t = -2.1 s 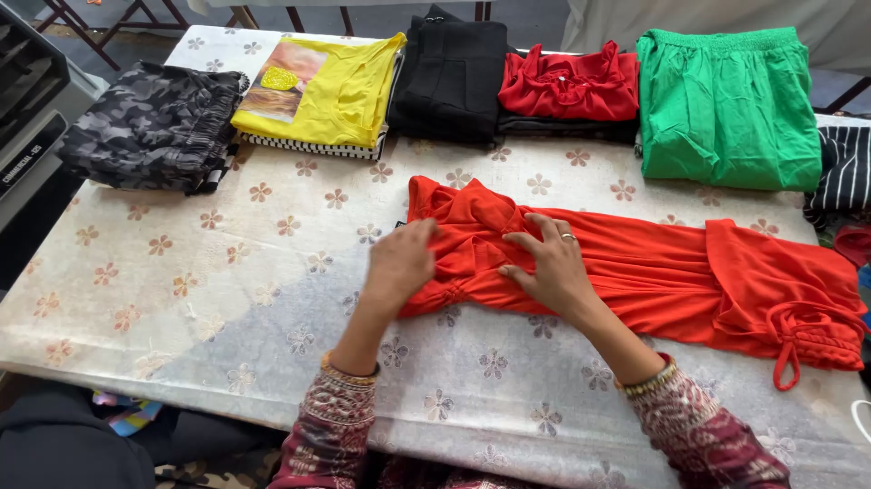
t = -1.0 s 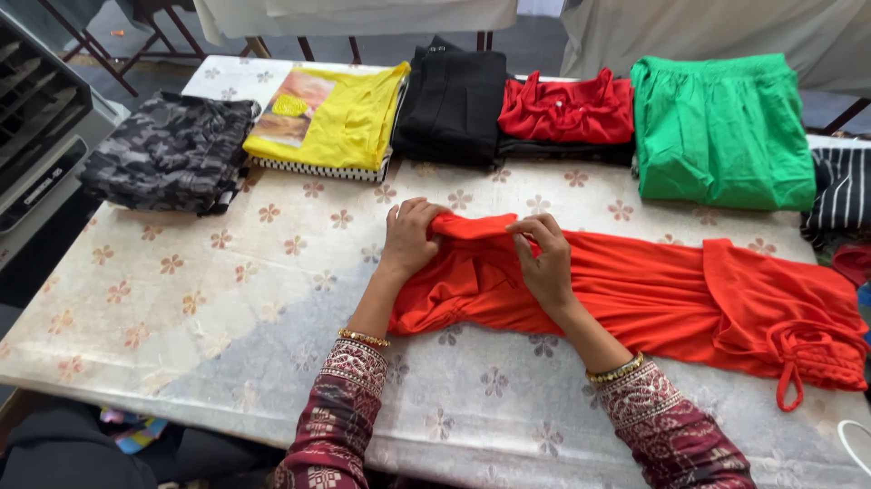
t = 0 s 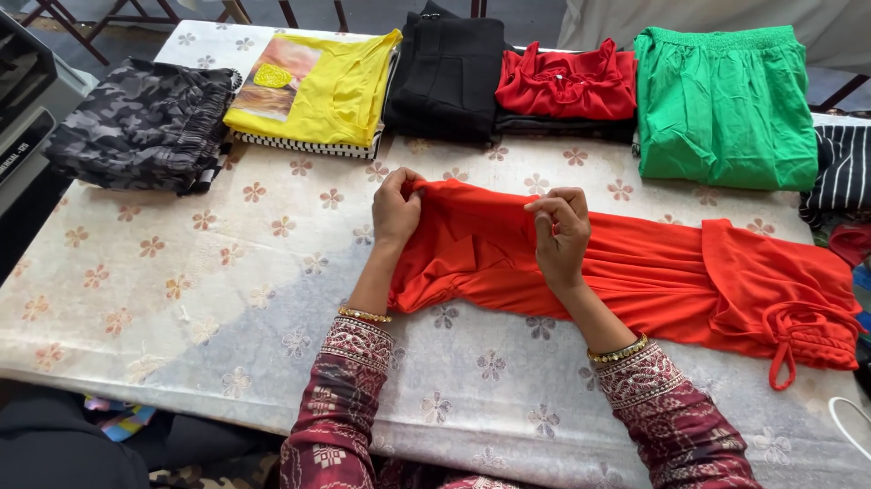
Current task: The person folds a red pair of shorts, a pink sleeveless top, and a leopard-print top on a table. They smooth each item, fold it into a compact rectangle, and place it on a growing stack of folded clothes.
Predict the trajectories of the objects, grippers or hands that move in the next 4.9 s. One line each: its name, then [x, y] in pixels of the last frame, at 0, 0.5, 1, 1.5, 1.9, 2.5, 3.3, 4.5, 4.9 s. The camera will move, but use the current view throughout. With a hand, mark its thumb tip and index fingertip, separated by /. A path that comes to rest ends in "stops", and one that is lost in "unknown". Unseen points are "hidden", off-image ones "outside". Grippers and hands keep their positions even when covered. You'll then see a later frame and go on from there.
left hand: [415, 191]/[420, 184] [400, 198]/[411, 188] [424, 199]/[423, 187] [476, 231]/[467, 231] [487, 241]/[484, 238] [456, 261]/[461, 253] [402, 226]/[390, 230] [411, 225]/[423, 219] [416, 233]/[425, 217]
right hand: [542, 208]/[529, 209] [591, 200]/[578, 193] [539, 213]/[545, 198] [529, 234]/[516, 219] [521, 233]/[522, 226] [501, 255]/[505, 245] [482, 259]/[487, 256] [460, 252]/[470, 220] [450, 215]/[450, 186]

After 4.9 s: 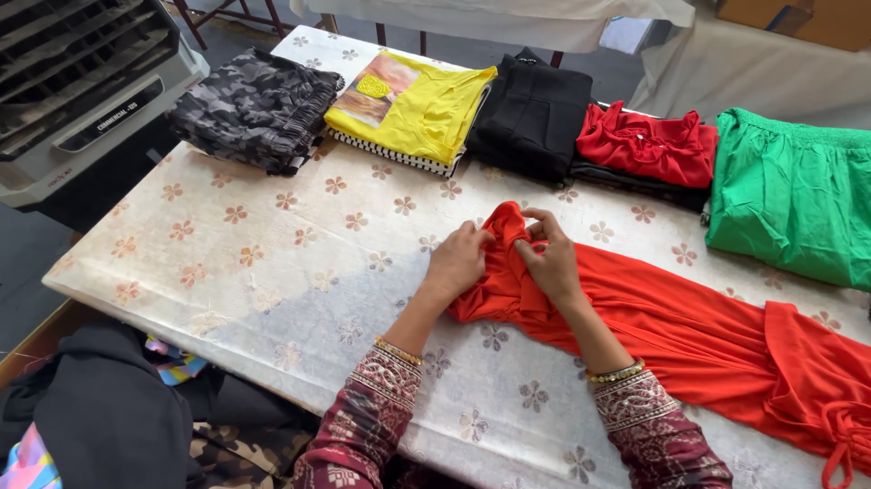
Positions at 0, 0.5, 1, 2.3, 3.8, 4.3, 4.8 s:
left hand: [479, 253]/[490, 239] [489, 216]/[493, 213] [470, 196]/[476, 191] [481, 252]/[485, 257] [469, 290]/[474, 274] [455, 269]/[488, 248] [490, 258]/[496, 258]
right hand: [517, 242]/[523, 215] [504, 252]/[511, 224] [503, 246]/[503, 224] [471, 343]/[458, 291] [552, 241]/[560, 223] [517, 290]/[516, 241] [625, 281]/[629, 256]

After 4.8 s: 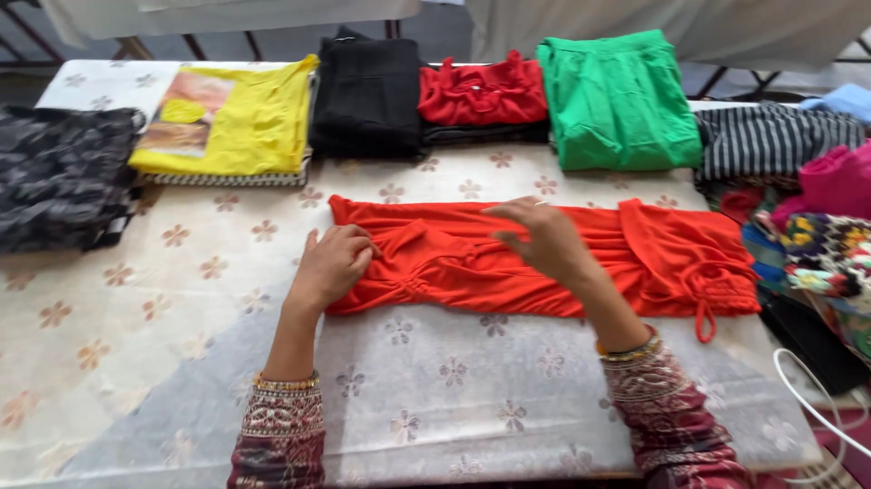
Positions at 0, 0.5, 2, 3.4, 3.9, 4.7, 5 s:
red-orange drawstring garment: [544, 261] [533, 259] [515, 260] [482, 256] [473, 258] [404, 252] [387, 251]
left hand: [369, 255]/[376, 253] [390, 253]/[407, 215] [648, 239]/[655, 216] [508, 246]/[514, 207] [482, 254]/[501, 228] [344, 283]/[328, 252] [329, 293]/[300, 258]
right hand: [493, 235]/[489, 211] [654, 233]/[649, 217] [716, 244]/[734, 224] [580, 229]/[588, 195] [580, 264]/[600, 219] [349, 241]/[335, 196] [369, 197]/[363, 174]

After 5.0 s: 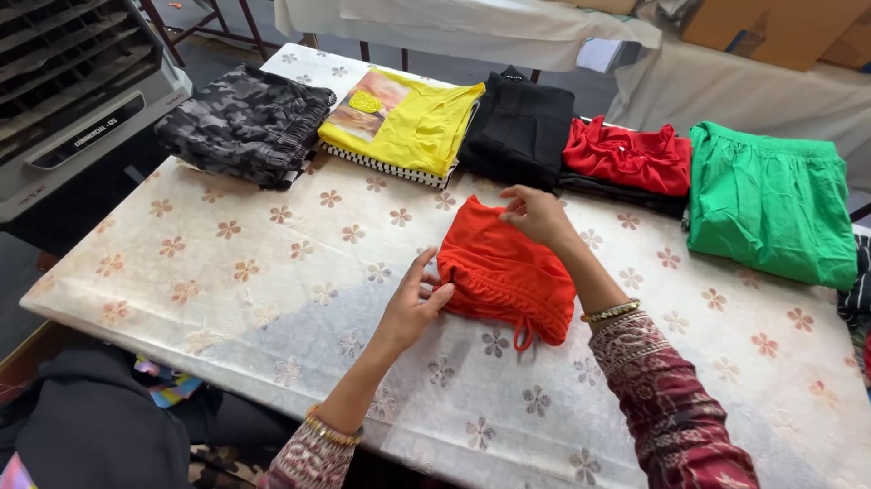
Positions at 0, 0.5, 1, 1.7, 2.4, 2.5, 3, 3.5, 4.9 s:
red-orange drawstring garment: [506, 269] [507, 273] [529, 268] [671, 281] [650, 335] [647, 337] [642, 336] [635, 339] [637, 346]
left hand: [451, 287]/[434, 249] [454, 284]/[427, 313] [476, 277]/[471, 273] [601, 284]/[618, 289] [633, 316]/[645, 310] [608, 330]/[617, 323] [657, 394]/[690, 382] [660, 394]/[695, 388] [689, 414]/[679, 397]
right hand: [502, 217]/[503, 195] [471, 233]/[476, 208] [559, 221]/[566, 197] [741, 344]/[745, 329] [663, 335]/[657, 313] [671, 350]/[664, 327] [688, 424]/[694, 389] [720, 346]/[717, 331] [704, 319]/[727, 302]

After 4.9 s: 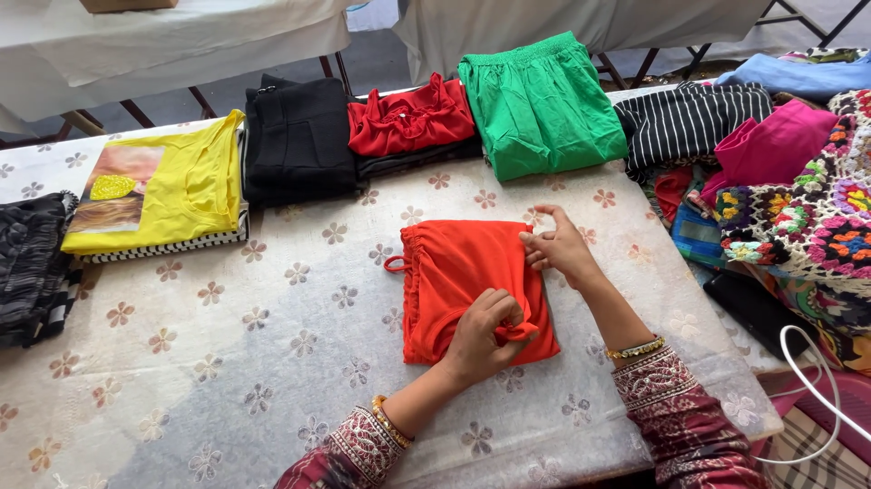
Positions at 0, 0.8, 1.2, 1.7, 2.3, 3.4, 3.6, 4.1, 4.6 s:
left hand: [527, 333]/[512, 324] [455, 312]/[456, 293] [422, 246]/[399, 221] [431, 262]/[406, 220] [412, 251]/[406, 252] [422, 262]/[401, 235] [433, 280]/[396, 240] [413, 311]/[400, 275] [473, 274]/[465, 239]
right hand: [523, 234]/[536, 208] [531, 231]/[530, 219] [432, 369]/[408, 318] [439, 339]/[428, 332] [460, 306]/[453, 304] [464, 320]/[448, 319] [463, 322]/[439, 315] [557, 249]/[552, 237] [544, 243]/[537, 233]

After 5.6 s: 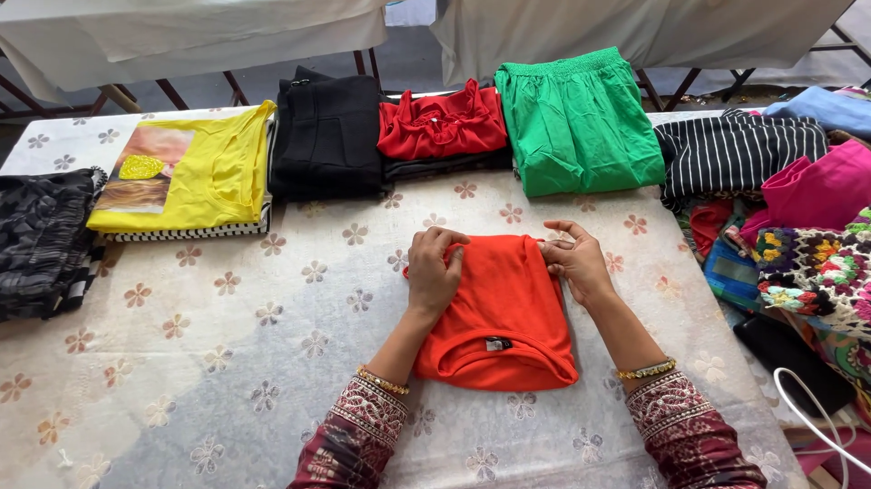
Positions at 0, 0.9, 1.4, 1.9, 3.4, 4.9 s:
left hand: [461, 246]/[465, 244] [465, 252]/[468, 248] [472, 253]/[469, 238] [446, 256]/[449, 242] [455, 351]/[472, 341] [451, 379]/[471, 348]
right hand: [540, 244]/[546, 225] [533, 240]/[557, 217] [560, 241]/[572, 215] [547, 269]/[543, 250] [570, 393]/[556, 343] [541, 377]/[527, 354]

